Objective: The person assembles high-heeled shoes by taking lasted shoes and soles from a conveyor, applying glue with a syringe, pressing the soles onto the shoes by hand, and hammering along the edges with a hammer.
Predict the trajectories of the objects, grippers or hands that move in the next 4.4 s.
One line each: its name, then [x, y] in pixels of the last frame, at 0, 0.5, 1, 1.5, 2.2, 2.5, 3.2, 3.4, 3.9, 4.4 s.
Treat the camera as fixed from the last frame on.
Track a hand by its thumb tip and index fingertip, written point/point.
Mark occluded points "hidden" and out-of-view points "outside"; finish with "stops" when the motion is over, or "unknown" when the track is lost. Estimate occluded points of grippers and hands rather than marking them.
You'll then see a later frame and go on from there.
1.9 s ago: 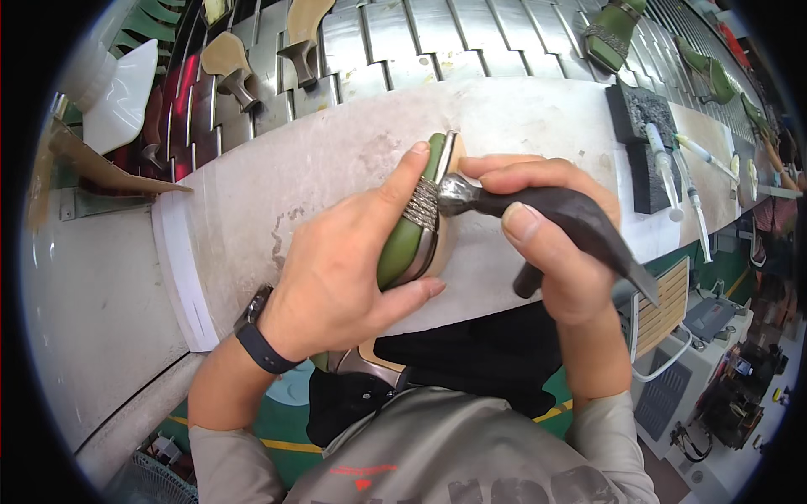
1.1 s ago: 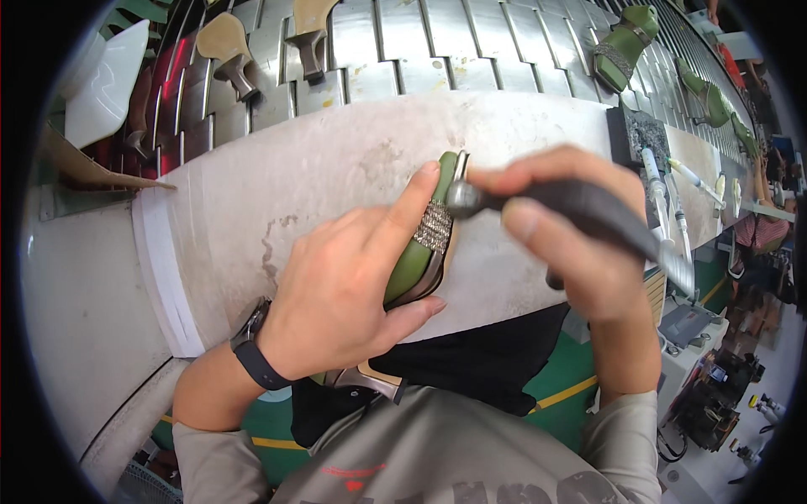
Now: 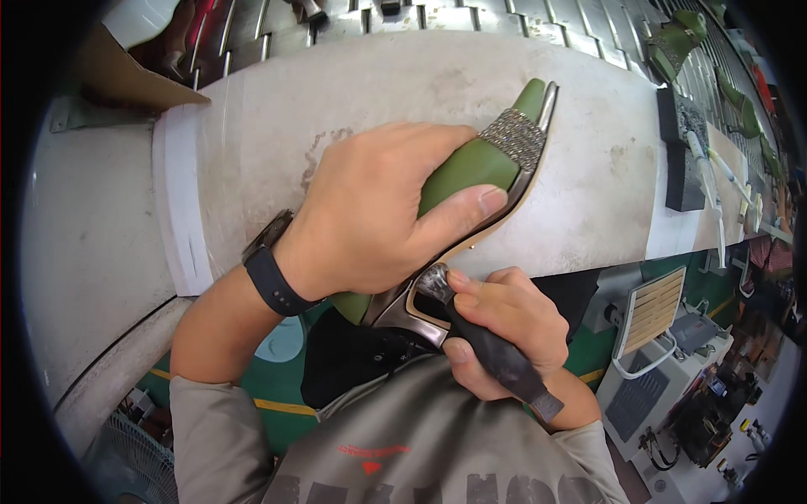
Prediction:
green lasted shoe with silver heel and sole: [460, 202] [469, 189] [471, 190] [571, 384] [461, 369] [411, 202] [397, 201] [401, 198] [402, 201] [414, 191]
black cobbler's hammer: [489, 346] [487, 359] [521, 337] [687, 439] outside [549, 373] [603, 290] [607, 339] [566, 359] [520, 404]
left hand: [484, 199]/[469, 143] [491, 182]/[472, 134] [504, 195]/[475, 137] [593, 381]/[776, 272] [540, 408]/[632, 406] [453, 284]/[454, 270] [433, 285]/[442, 279] [440, 283]/[452, 270] [443, 284]/[454, 272] [462, 280]/[452, 256]
right hand: [453, 330]/[463, 292] [443, 323]/[450, 292] [457, 304]/[465, 267] [640, 447]/[712, 378] outside/[636, 486] [503, 367]/[510, 332] [543, 327]/[525, 267] [529, 342]/[524, 292] [500, 364]/[503, 326] [469, 415]/[464, 375]

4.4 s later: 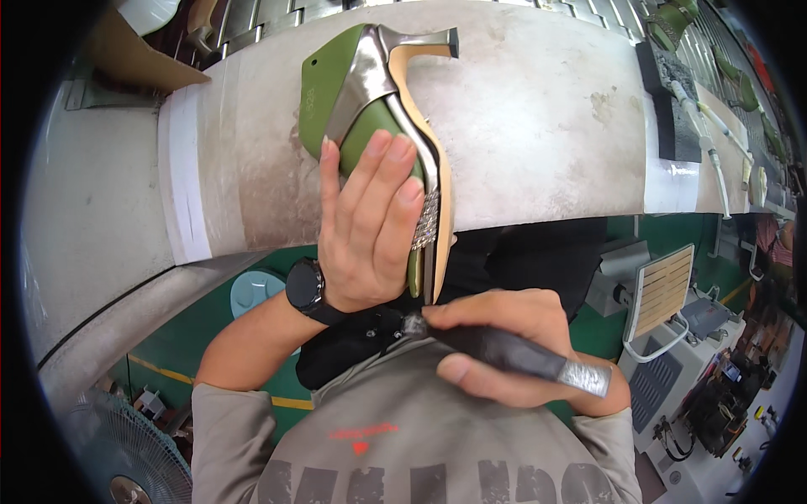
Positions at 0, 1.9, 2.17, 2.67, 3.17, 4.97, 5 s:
green lasted shoe with silver heel and sole: [385, 132] [397, 122] [395, 104] [397, 132] [384, 133] [382, 148] [381, 147]
black cobbler's hammer: [504, 349] [513, 67] [482, 17] [494, 44] [483, 49] [528, 171] [527, 171]
left hand: [444, 228]/[413, 176] [373, 56]/[394, 31] [385, 59]/[402, 29] [373, 58]/[395, 35] [365, 61]/[390, 38] [353, 49]/[372, 31] [351, 49]/[370, 31]
right hand: [448, 361]/[441, 314] [556, 41]/[505, 48] outside/[488, 18] [591, 15]/[539, 19] [533, 2]/[489, 24] [578, 159]/[558, 112] [583, 163]/[564, 114]

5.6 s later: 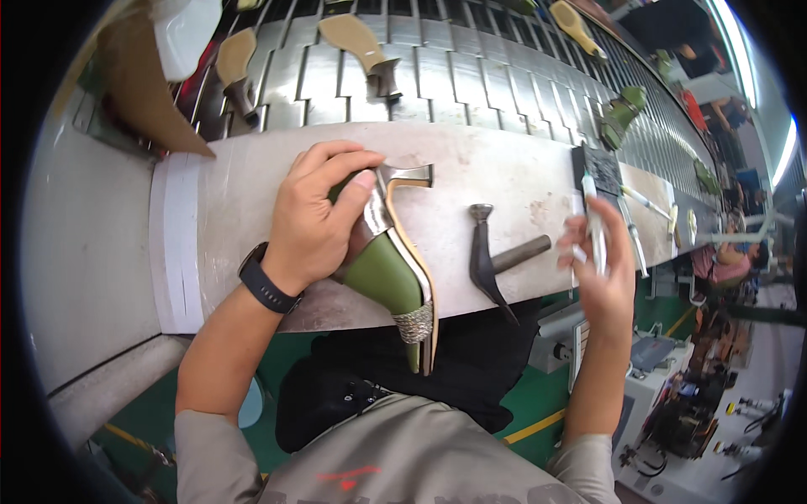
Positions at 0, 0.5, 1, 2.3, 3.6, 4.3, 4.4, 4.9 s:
green lasted shoe with silver heel and sole: [386, 258] [385, 260] [380, 264] [366, 252] [132, 178] stops
glue syringe with green tip: [594, 224] [438, 286] [439, 275] [623, 204] stops
tan sole with silver heel: [361, 50] [361, 50] [361, 50] [361, 50] [361, 50] [475, 108] [481, 114] [436, 107]
left hand: [357, 172]/[369, 156] [364, 176]/[372, 156] [358, 177]/[369, 156] [319, 198]/[313, 155] [232, 163]/[200, 104] outside outside [268, 6]/outside
right hand: [574, 268]/[585, 198] [458, 419]/[430, 284] [507, 385]/[440, 279] [638, 219]/[607, 203] [445, 130]/[441, 120] [461, 107]/[445, 112] [457, 129]/[451, 130] [433, 129]/[433, 136]

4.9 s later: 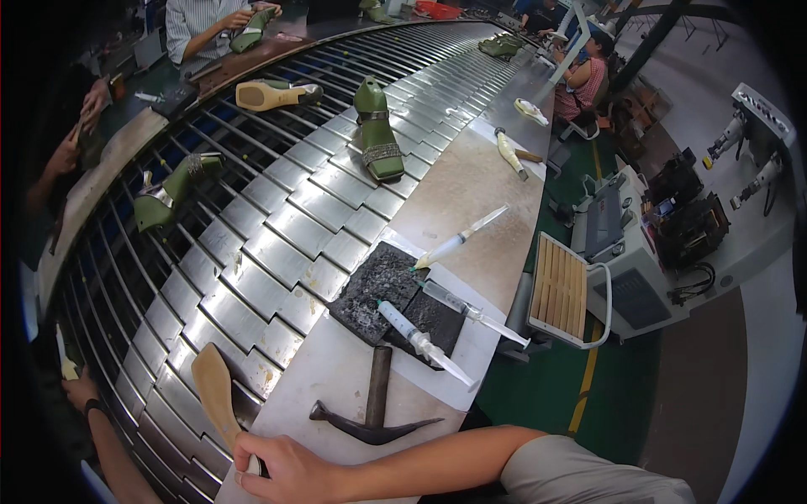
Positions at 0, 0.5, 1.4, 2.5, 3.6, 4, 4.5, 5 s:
tan sole with silver heel: [221, 403] [272, 447] outside outside hidden hidden hidden outside
green lasted shoe upper with rhinestone strap: [67, 355] [119, 428] hidden hidden hidden hidden hidden hidden
left hand: [78, 363]/[62, 374] [152, 461]/[114, 462] unknown
right hand: [240, 476]/[246, 465] [301, 489]/[275, 450] [314, 487]/[343, 487] outside outside outside outside outside

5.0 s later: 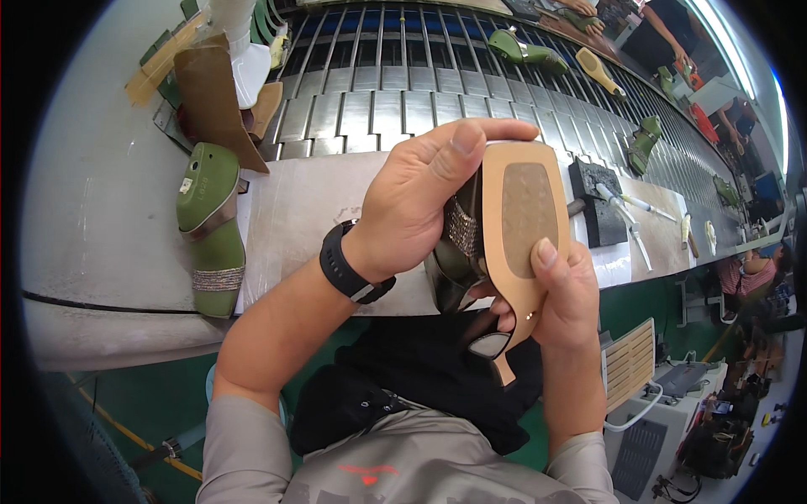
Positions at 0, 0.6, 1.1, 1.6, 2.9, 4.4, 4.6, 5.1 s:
tan sole with silver heel: [521, 239] [527, 232] [449, 333] [415, 344] [335, 278] [457, 286] [449, 285] [446, 279]
green lasted shoe upper with rhinestone strap: [459, 239] [471, 229] [436, 275] [418, 279] [381, 246] [433, 267] [429, 260] [423, 254]
left hand: [466, 111]/[526, 129] [501, 202]/[515, 130] [398, 288]/[438, 239] [395, 270]/[366, 266] [312, 195]/[294, 186] [430, 168]/[464, 201] [429, 176]/[463, 213] [421, 178]/[467, 216]
right hand: [544, 228]/[494, 228] [547, 231]/[503, 236] [444, 357]/[439, 357] [398, 371]/[407, 361] [389, 310]/[417, 319] [483, 289]/[493, 238] [459, 273]/[456, 233] [461, 278]/[468, 250]

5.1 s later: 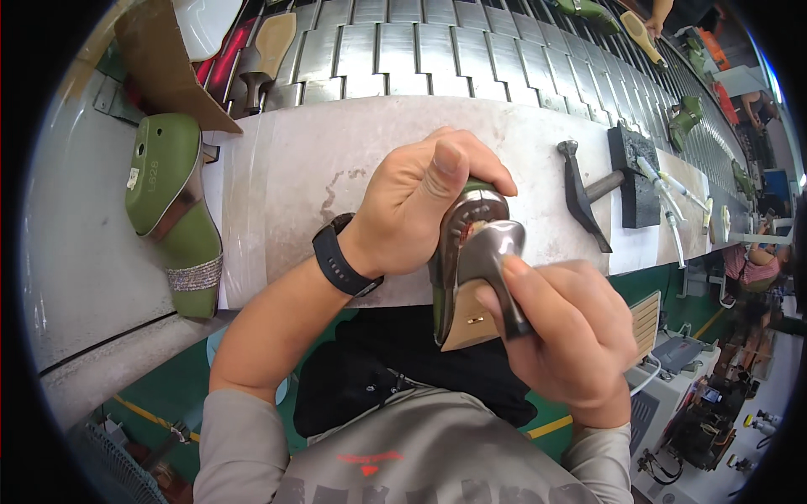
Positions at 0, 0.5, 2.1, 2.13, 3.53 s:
tan sole with silver heel: [479, 292] [468, 286] [491, 237] [492, 238] [507, 248]
green lasted shoe upper with rhinestone strap: [448, 252] [444, 265] [452, 245] [453, 246] [470, 247]
left hand: [453, 148]/[504, 193] [446, 150]/[501, 195] [502, 92]/[517, 118] [498, 92]/[518, 116] [530, 103]/[526, 115]
right hand: [496, 284]/[514, 257] [480, 264]/[496, 235] [485, 185]/[507, 194] [488, 191]/[507, 196] [481, 204]/[490, 152]

